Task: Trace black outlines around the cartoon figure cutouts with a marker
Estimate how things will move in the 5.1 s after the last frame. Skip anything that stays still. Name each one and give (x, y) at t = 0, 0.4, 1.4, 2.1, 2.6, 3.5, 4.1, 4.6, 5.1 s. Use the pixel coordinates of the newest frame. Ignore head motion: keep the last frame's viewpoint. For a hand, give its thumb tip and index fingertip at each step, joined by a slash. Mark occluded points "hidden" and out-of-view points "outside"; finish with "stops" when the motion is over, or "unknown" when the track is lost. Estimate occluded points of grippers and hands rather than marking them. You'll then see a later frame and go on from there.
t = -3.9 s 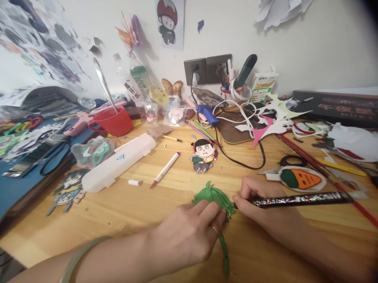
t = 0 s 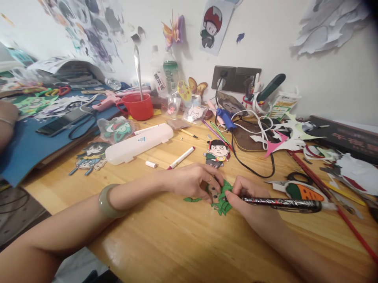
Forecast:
black patterned marker: (276, 204) (277, 204) (277, 202) (277, 202) (275, 200) (283, 199) (283, 200) (283, 201) (285, 197)
left hand: (214, 201)/(222, 198) (213, 201)/(222, 199) (214, 202)/(222, 199) (214, 202)/(222, 200) (214, 201)/(222, 199) (225, 210)/(220, 194) stops
right hand: (227, 192)/(240, 202) (227, 193)/(240, 202) (227, 196)/(241, 203) (228, 197)/(241, 205) (227, 194)/(241, 203) (233, 189)/(246, 199) (235, 192)/(248, 200) (235, 193)/(247, 201) (235, 188)/(249, 199)

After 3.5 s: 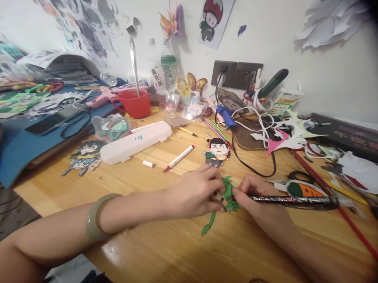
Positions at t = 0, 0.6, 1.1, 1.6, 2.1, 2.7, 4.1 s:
black patterned marker: (286, 200) (286, 201) (286, 202) (288, 198) (281, 195) stops

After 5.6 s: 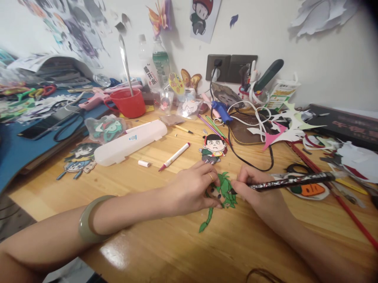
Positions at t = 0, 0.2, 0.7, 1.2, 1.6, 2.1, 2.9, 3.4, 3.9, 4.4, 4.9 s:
black patterned marker: (283, 183) (292, 183) (284, 181) (283, 180) (282, 184) (289, 194) (290, 189) (288, 175) (280, 185) stops
green-haired cartoon head cutout: (221, 193) (221, 193) (226, 196) (229, 205) stops
left hand: (223, 207)/(217, 188) (219, 190)/(218, 186) (218, 192)/(219, 190) (219, 199)/(222, 200) (219, 200)/(222, 201) (219, 200)/(224, 198) (220, 200)/(223, 199) (220, 198)/(223, 198) (221, 197)/(224, 195) stops
right hand: (233, 181)/(247, 191) (235, 172)/(247, 182) (235, 177)/(247, 185) (233, 178)/(246, 182) (236, 179)/(249, 186) (237, 191)/(250, 199) (242, 194)/(257, 201) (235, 173)/(248, 179) (233, 179)/(244, 187) stops

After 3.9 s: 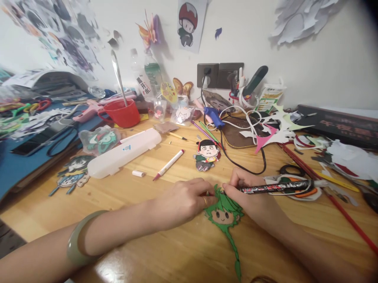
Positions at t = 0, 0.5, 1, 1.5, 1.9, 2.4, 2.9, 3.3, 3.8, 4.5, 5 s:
black patterned marker: (270, 189) (270, 189) (270, 190) (270, 188) (270, 187) (269, 187) (270, 188) (270, 187) (268, 186) (279, 196) (279, 201)
right hand: (226, 184)/(237, 192) (226, 186)/(237, 192) (227, 185)/(237, 193) (227, 186)/(237, 195) (226, 186)/(237, 194) (228, 187)/(239, 197) (228, 188)/(239, 196) (229, 189)/(239, 197) (228, 190)/(240, 198) (232, 195)/(244, 203) (229, 196)/(241, 204)

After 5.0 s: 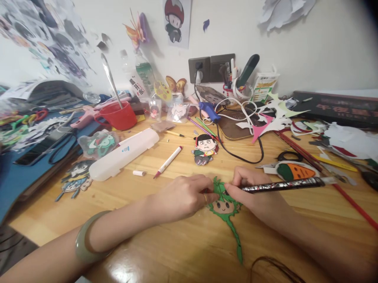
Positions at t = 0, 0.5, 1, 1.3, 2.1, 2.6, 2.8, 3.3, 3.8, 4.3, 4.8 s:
black patterned marker: (276, 186) (277, 186) (277, 186) (277, 185) (279, 186) (278, 187) (277, 186) (279, 186) (279, 185) (279, 185) (284, 177)

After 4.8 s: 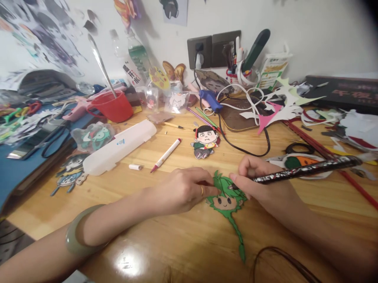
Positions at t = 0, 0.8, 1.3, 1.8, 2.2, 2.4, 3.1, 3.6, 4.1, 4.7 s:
black patterned marker: (297, 172) (290, 187) (289, 189) (289, 188) (288, 189) (287, 188) (289, 187) stops
green-haired cartoon head cutout: (225, 197) (222, 205) (222, 206) (222, 206) (222, 205) (223, 205) (222, 206) (222, 205) (224, 206) (226, 207)
left hand: (213, 192)/(221, 194) (215, 201)/(220, 194) (214, 200)/(218, 197) (215, 201)/(218, 197) (214, 202)/(219, 197) (214, 201)/(218, 197) (214, 200)/(218, 197) (215, 200)/(219, 197) (213, 205)/(220, 198) (216, 210)/(219, 198)
right hand: (231, 174)/(246, 182) (228, 189)/(241, 195) (229, 190)/(243, 198) (229, 189)/(243, 198) (230, 189)/(242, 198) (231, 190)/(244, 199) (232, 191)/(245, 199) (232, 190)/(247, 199) (228, 186)/(242, 193) (230, 190)/(245, 199)

